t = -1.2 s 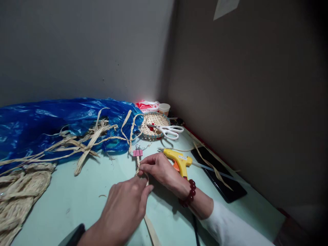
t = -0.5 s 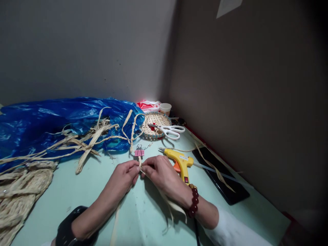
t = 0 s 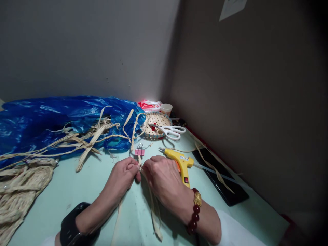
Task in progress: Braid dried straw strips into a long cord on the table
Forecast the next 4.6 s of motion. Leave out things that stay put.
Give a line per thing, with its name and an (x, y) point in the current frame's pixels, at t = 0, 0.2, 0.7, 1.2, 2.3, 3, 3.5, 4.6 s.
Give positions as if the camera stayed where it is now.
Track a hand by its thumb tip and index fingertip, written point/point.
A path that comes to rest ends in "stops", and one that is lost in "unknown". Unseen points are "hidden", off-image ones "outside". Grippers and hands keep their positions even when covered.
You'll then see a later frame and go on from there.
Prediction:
left hand: (142, 165)/(139, 169) (141, 167)/(137, 169) (141, 165)/(137, 167) (143, 165)/(140, 160) (131, 184)/(141, 179) (142, 162)/(140, 165) (142, 169)/(137, 175) (143, 169)/(139, 177)
right hand: (146, 169)/(147, 178) (144, 177)/(140, 180) (135, 178)/(138, 178) (141, 166)/(141, 177) (143, 168)/(147, 179) (140, 166)/(141, 175) (146, 170)/(145, 180) (140, 183)/(138, 184)

